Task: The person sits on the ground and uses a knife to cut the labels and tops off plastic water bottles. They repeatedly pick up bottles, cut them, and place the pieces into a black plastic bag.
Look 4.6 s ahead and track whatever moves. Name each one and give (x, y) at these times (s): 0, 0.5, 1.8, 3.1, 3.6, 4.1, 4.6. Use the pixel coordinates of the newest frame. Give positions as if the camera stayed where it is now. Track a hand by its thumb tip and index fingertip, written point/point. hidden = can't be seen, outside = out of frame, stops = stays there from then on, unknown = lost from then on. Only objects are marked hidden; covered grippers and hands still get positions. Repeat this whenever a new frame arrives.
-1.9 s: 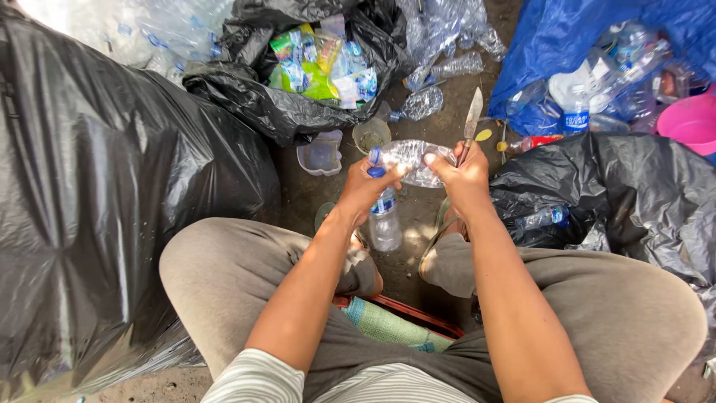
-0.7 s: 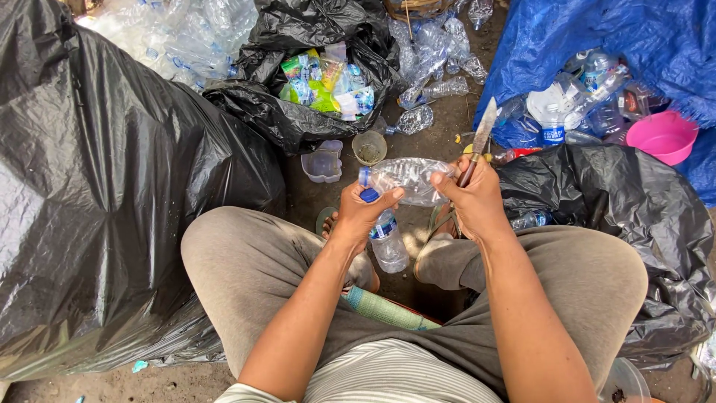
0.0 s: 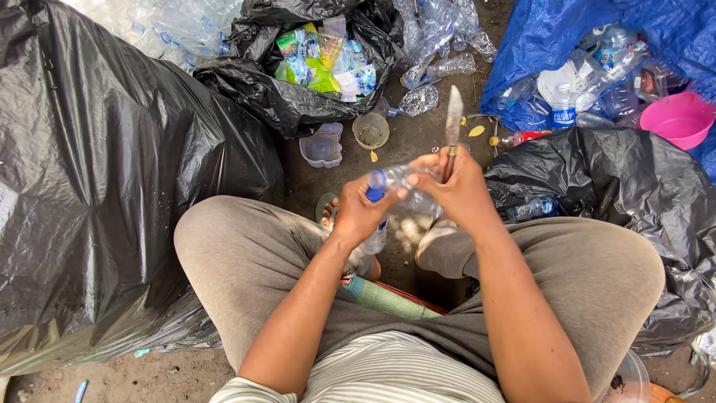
knife with wooden handle: (452, 134) (449, 143) (403, 136) (444, 161) (702, 330) (611, 267) (480, 179)
crumpled clear unlabeled bottle: (409, 188) (388, 172) hidden hidden hidden hidden hidden
small clear water bottle: (375, 229) (372, 226) (377, 210) (414, 208) (396, 184) (382, 180) (381, 184)
blue bottle cap: (375, 194) (356, 190) (384, 173) (451, 185) (682, 364) hidden hidden
blue and white bottle label: (380, 224) (372, 218) (386, 206) (396, 211) (397, 170) (377, 165) (376, 167)
left hand: (406, 195)/(396, 197) (391, 182)/(375, 183) (405, 203)/(387, 174) (406, 229)/(411, 206) (403, 171)/(401, 159) (362, 153)/(381, 145) (352, 155)/(388, 161)
right hand: (411, 180)/(443, 167) (412, 186)/(437, 170) (385, 175)/(411, 169) (462, 196)/(465, 184) (684, 357)/(706, 357) unknown

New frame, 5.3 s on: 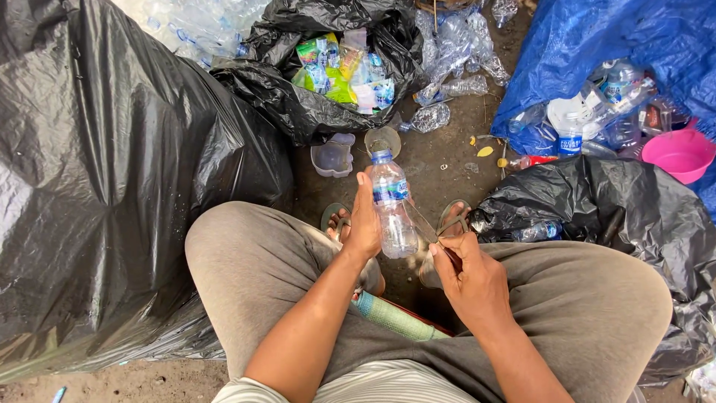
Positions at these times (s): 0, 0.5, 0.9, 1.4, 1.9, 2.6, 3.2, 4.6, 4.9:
knife with wooden handle: (431, 232) (437, 232) (473, 211) (475, 202) (560, 141) (370, 42) (346, 133) hidden (438, 217)
small clear water bottle: (393, 206) (404, 209) (437, 239) (431, 231) (416, 226) (370, 177) (374, 181) (381, 184) (390, 213)
blue and white bottle label: (390, 191) (401, 195) (437, 229) (432, 217) (488, 157) hidden hidden hidden hidden
left hand: (360, 178)/(390, 169) (423, 218)/(404, 176) (457, 251)/(439, 206) (409, 195)/(439, 201) (440, 240)/(412, 190) (347, 157)/(363, 160) (389, 169)/(357, 160) (388, 180)/(357, 158) (390, 219)/(374, 200)
right hand: (436, 252)/(449, 245) (432, 238)/(441, 236) (486, 193)/(485, 194) (454, 212)/(453, 217) (519, 165)/(521, 166) (364, 50)/(364, 60) (359, 164)/(343, 144) (445, 141)/(444, 143) (445, 203)/(447, 204)

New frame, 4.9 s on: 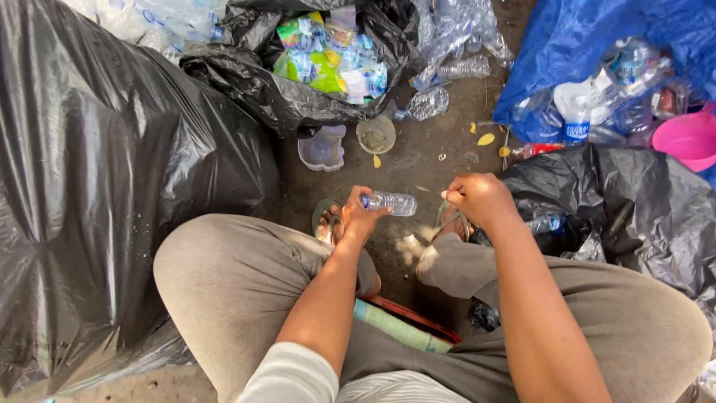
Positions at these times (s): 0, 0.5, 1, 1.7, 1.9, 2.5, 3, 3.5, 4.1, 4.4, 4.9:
knife with wooden handle: (442, 213) (425, 243) (441, 213) (512, 144) (515, 156) (518, 153) (484, 163) (513, 161) (550, 162) (632, 170) outside
small clear water bottle: (389, 204) (384, 221) (381, 200) (428, 188) (424, 193) (427, 192) (416, 186) (424, 213) (346, 111) hidden hidden
left hand: (390, 210)/(372, 190) (381, 228)/(381, 207) (377, 207)/(367, 196) (413, 199)/(400, 178) (408, 201)/(390, 188) (414, 208)/(399, 208) (419, 219)/(405, 202) (416, 244)/(411, 227) (342, 138)/(320, 116) outside (318, 199)/(309, 164)
right hand: (450, 197)/(452, 197) (425, 221)/(429, 221) (445, 187)/(453, 201) (450, 176)/(489, 181) (441, 203)/(489, 190) (453, 203)/(491, 185) (427, 205)/(465, 186) (453, 198)/(485, 186) (489, 194)/(517, 195) (546, 205)/(579, 200) outside

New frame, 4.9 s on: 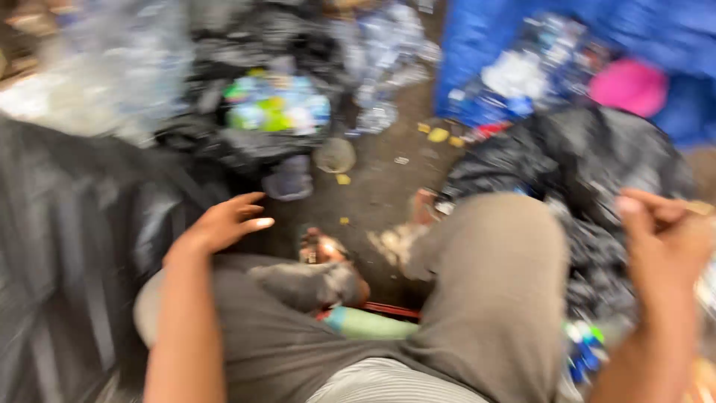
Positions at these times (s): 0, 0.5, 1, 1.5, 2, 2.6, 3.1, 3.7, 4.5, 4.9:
knife with wooden handle: (696, 208) (552, 233) (561, 229) (572, 223) (585, 216) (352, 117) (360, 131) (370, 131) (465, 115) (656, 250)
small clear water bottle: hidden hidden (512, 254) (510, 249) (556, 218) (338, 186) (339, 189) (340, 189) (234, 156) (258, 155)
blue bottle cap: hidden hidden hidden hidden (557, 201) (342, 161) (354, 157) (367, 151) (549, 227) (628, 260)
blue and white bottle label: hidden hidden hidden hidden hidden (338, 189) (348, 186) (346, 182) (226, 150) (254, 153)
left hand: (264, 226)/(257, 200) (257, 223)/(256, 199) (248, 227)/(244, 205) (251, 227)/(246, 206) (270, 212)/(266, 186) (344, 226)/(315, 180) (334, 209)/(314, 175) (335, 227)/(322, 195) (247, 189)/(244, 165) (274, 194)/(267, 169)
right hand: (629, 209)/(656, 220) (521, 242)/(530, 245) (475, 267)/(497, 251) (513, 261)/(525, 251) (539, 222)/(575, 215) (329, 205)/(358, 155) (367, 153)/(377, 159) (367, 155)/(370, 153) (447, 155)/(452, 129) (623, 270)/(641, 266)

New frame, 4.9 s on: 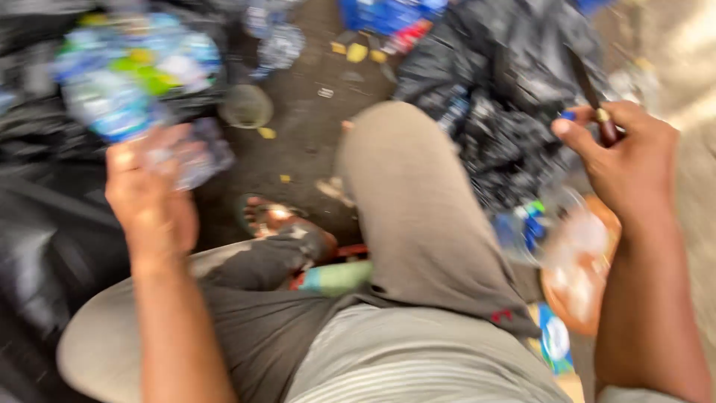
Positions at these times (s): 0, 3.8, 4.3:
knife with wooden handle: (592, 97) (554, 101) (289, 183)
small clear water bottle: (129, 118) (245, 135) (223, 155)
blue and white bottle label: (119, 115) (235, 124) (212, 142)
left hand: (173, 162)/(149, 134) (247, 175)/(234, 115) (194, 172)/(244, 150)
right hand: (564, 128)/(580, 118) (512, 111)/(509, 114) (308, 198)/(316, 193)

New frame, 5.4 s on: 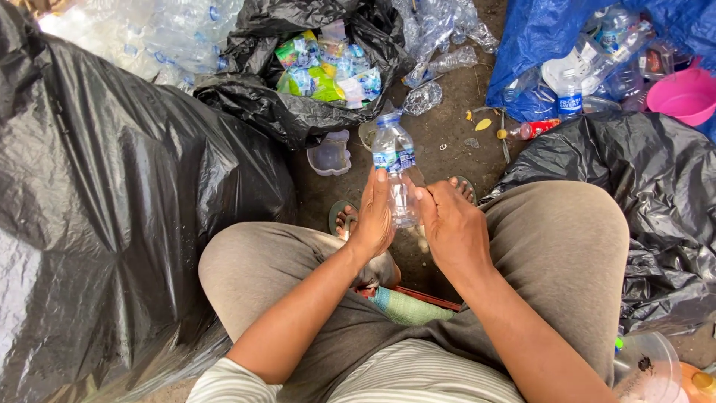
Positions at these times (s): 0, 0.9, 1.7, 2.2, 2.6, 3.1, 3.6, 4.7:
knife with wooden handle: (417, 188) (464, 193) (487, 48) (349, 9) (401, 92) (410, 152) (436, 210) (432, 215)
small clear water bottle: (397, 170) (406, 171) (402, 172) (319, 123) (344, 143) (387, 187) (392, 210) (394, 216)
blue and white bottle label: (394, 159) (414, 160) (461, 153) (325, 39) hidden hidden hidden hidden
left hand: (378, 172)/(401, 161) (396, 171)/(411, 165) (402, 194)/(389, 188) (328, 129)/(323, 129) (357, 142)/(331, 133) (385, 188)/(376, 169) (387, 221)/(383, 201) (384, 223)/(383, 203)
right hand: (418, 191)/(427, 205) (473, 180)/(473, 190) (455, 105)/(479, 104) (342, 37)/(342, 14) (379, 107)/(386, 108) (399, 196)/(418, 173) (439, 193)/(447, 200) (431, 185)/(439, 193)

